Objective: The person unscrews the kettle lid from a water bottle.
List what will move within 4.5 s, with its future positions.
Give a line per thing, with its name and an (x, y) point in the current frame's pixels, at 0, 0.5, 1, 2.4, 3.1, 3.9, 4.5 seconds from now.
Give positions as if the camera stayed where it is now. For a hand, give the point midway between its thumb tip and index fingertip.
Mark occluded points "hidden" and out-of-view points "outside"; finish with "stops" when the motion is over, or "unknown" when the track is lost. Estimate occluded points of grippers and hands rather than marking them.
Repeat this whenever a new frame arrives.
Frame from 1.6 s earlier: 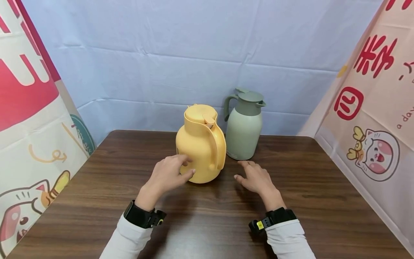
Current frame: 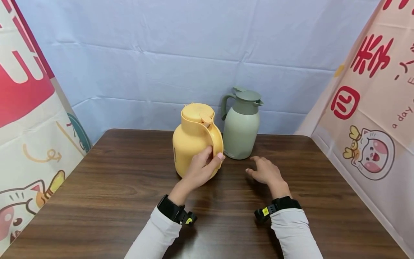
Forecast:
yellow thermos jug: (196, 147) (196, 147) (195, 147) (195, 156) stops
left hand: (227, 156) (228, 156) (228, 156) (181, 161) stops

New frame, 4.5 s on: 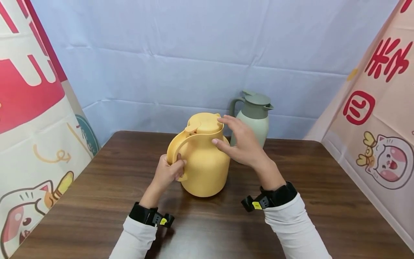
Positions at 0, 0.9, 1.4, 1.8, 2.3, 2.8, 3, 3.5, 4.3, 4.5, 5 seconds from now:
right hand: (221, 132) (196, 130) (191, 132) (191, 131) (190, 131) (194, 123) (194, 124) (194, 125) (194, 126) (195, 127) (199, 129)

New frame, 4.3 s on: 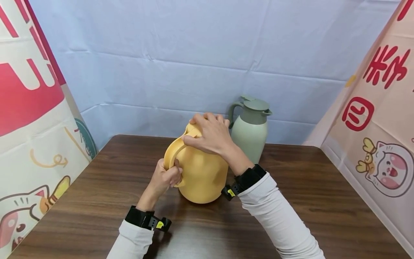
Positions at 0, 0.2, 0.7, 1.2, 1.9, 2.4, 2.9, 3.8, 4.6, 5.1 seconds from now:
right hand: (192, 130) (193, 131) (197, 133) (206, 135) (225, 134) (227, 124) (224, 121) (215, 118) (203, 117) (193, 121)

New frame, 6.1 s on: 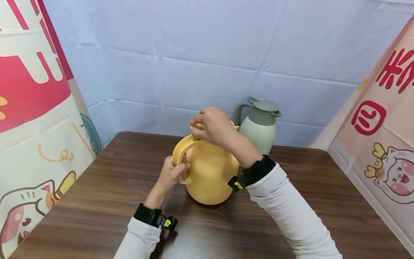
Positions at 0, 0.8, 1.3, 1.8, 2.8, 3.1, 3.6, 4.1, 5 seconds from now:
right hand: (197, 128) (202, 136) (211, 140) (226, 141) (243, 129) (240, 122) (238, 118) (240, 119) (223, 117)

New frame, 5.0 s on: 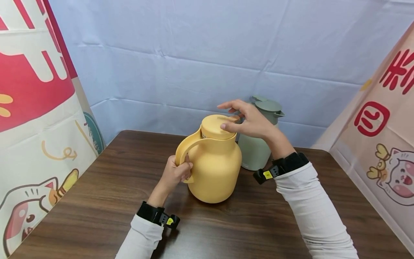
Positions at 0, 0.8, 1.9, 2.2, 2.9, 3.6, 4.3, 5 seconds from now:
yellow and white screw lid: (219, 127) (217, 127) (220, 123) (223, 121) (245, 122) (266, 138) (265, 157) (266, 171)
right hand: (225, 117) (217, 129) (219, 121) (222, 118) (243, 119) (264, 136) (264, 155) (260, 169)

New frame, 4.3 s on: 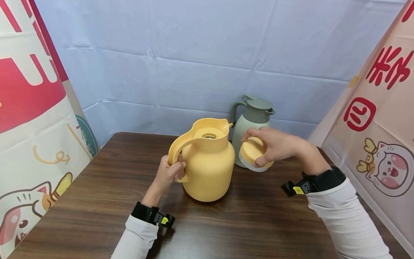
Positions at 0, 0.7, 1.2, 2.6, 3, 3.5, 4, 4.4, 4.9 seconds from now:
yellow and white screw lid: (256, 154) (258, 169) (257, 176) (249, 183) (254, 178) (260, 176) (262, 179) (261, 180) (259, 183)
right hand: (255, 152) (253, 167) (252, 175) (256, 174) (265, 173) (268, 172) (271, 184) (269, 184) (266, 184)

